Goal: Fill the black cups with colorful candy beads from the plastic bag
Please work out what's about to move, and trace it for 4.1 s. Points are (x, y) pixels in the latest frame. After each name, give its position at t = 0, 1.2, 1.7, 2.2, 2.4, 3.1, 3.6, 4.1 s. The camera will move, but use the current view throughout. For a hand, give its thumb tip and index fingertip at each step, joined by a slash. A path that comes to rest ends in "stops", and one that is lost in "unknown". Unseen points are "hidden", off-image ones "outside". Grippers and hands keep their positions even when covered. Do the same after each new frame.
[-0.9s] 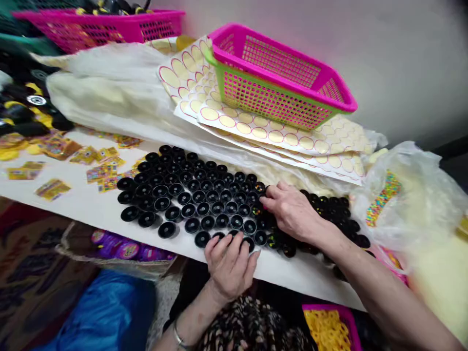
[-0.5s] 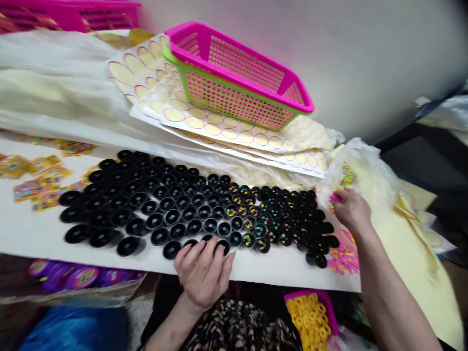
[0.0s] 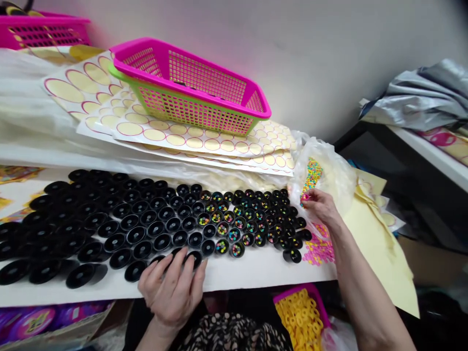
small pink scoop cap: (306, 198) (204, 206) (304, 202) (310, 196) (309, 197) (218, 235) (217, 230) (285, 204)
left hand: (200, 261)/(194, 259) (200, 269)/(194, 264) (201, 262)/(195, 260) (202, 258)/(197, 257) (202, 259)/(197, 257) (204, 273)/(196, 266) (203, 273)/(196, 266) (202, 269)/(196, 263)
right hand: (303, 201)/(304, 198) (206, 205)/(208, 212) (307, 204)/(303, 206) (306, 200)/(309, 196) (305, 198)/(309, 194) (219, 239)/(216, 241) (218, 231)/(219, 236) (282, 209)/(281, 201)

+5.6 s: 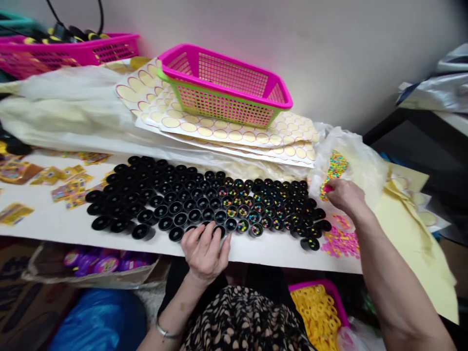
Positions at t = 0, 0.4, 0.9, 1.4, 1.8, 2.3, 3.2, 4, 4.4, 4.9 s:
small pink scoop cap: (328, 188) (332, 187) (258, 221) (268, 213) (276, 207) (322, 185) (326, 181) (327, 183) (329, 183) (332, 183)
right hand: (328, 193)/(326, 193) (327, 190)/(330, 187) (259, 227)/(256, 226) (239, 229)/(238, 231) (276, 208)/(271, 208) (324, 183)/(320, 185) (325, 184)/(320, 183) (328, 184)/(324, 184) (324, 184)/(321, 182) (329, 184)/(329, 184)

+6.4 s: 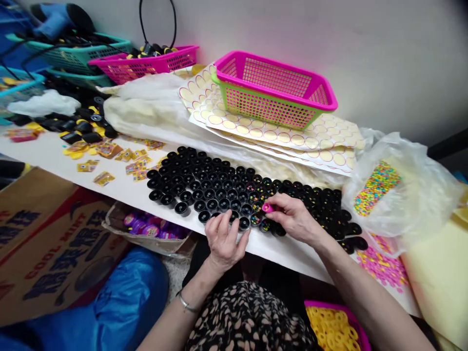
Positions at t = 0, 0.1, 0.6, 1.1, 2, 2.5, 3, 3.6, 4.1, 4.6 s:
small pink scoop cap: (267, 208) (260, 207) (250, 202) (368, 197) (375, 196) (363, 194) (300, 215) (286, 211) (275, 208) hidden
left hand: (246, 232)/(240, 221) (246, 231)/(241, 222) (240, 232)/(219, 214) (246, 226)/(221, 204) (246, 226)/(223, 202) (245, 225)/(223, 203) (247, 229)/(225, 206) (245, 230)/(224, 207) (244, 228)/(223, 205) (246, 224)/(226, 200)
right hand: (266, 213)/(263, 211) (261, 210)/(256, 211) (255, 209)/(254, 212) (363, 198)/(360, 197) (370, 198)/(371, 195) (358, 197)/(358, 194) (299, 221)/(297, 214) (252, 225)/(251, 227) (277, 211)/(270, 211) (367, 201)/(362, 198)

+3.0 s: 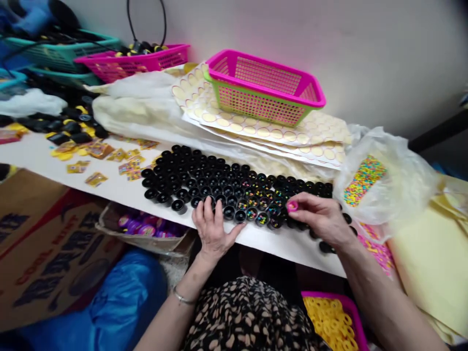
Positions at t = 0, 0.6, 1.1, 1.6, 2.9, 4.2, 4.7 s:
small pink scoop cap: (292, 207) (279, 203) (269, 201) hidden (245, 190) (358, 186) (270, 193)
right hand: (292, 212)/(290, 206) (248, 219)/(247, 220) (271, 204)/(265, 205) (356, 192)/(351, 190) (248, 192)/(246, 195) (350, 189)/(354, 187) (270, 199)/(268, 196)

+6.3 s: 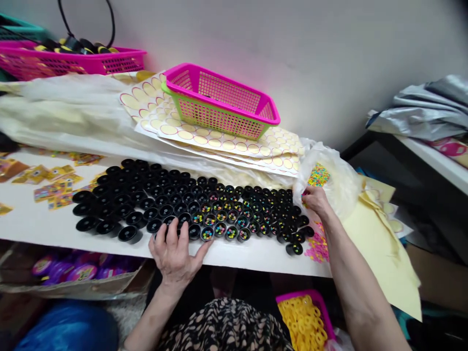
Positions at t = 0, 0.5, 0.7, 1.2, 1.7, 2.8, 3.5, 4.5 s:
small pink scoop cap: (306, 193) (291, 200) (231, 222) (268, 205) (293, 194) (246, 183) (223, 177) (314, 187)
right hand: (302, 198)/(301, 196) (288, 206)/(290, 199) (232, 228)/(229, 226) (199, 237)/(200, 238) (290, 196)/(289, 192) (245, 188)/(242, 185) (226, 181)/(222, 184) (310, 189)/(310, 186)

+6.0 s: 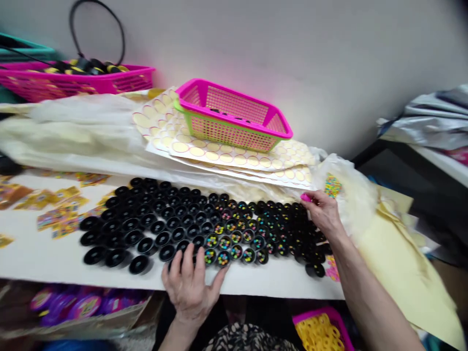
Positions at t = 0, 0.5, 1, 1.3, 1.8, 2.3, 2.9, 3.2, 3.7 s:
small pink scoop cap: (306, 198) (322, 201) (331, 200) (249, 211) (277, 203) (300, 198) (319, 202) (328, 204) (247, 220)
right hand: (302, 198)/(300, 196) (316, 204)/(316, 203) (324, 204)/(328, 199) (248, 217)/(246, 212) (224, 216)/(222, 218) (297, 202)/(298, 194) (316, 209)/(315, 208) (324, 207)/(326, 204) (248, 227)/(245, 220)

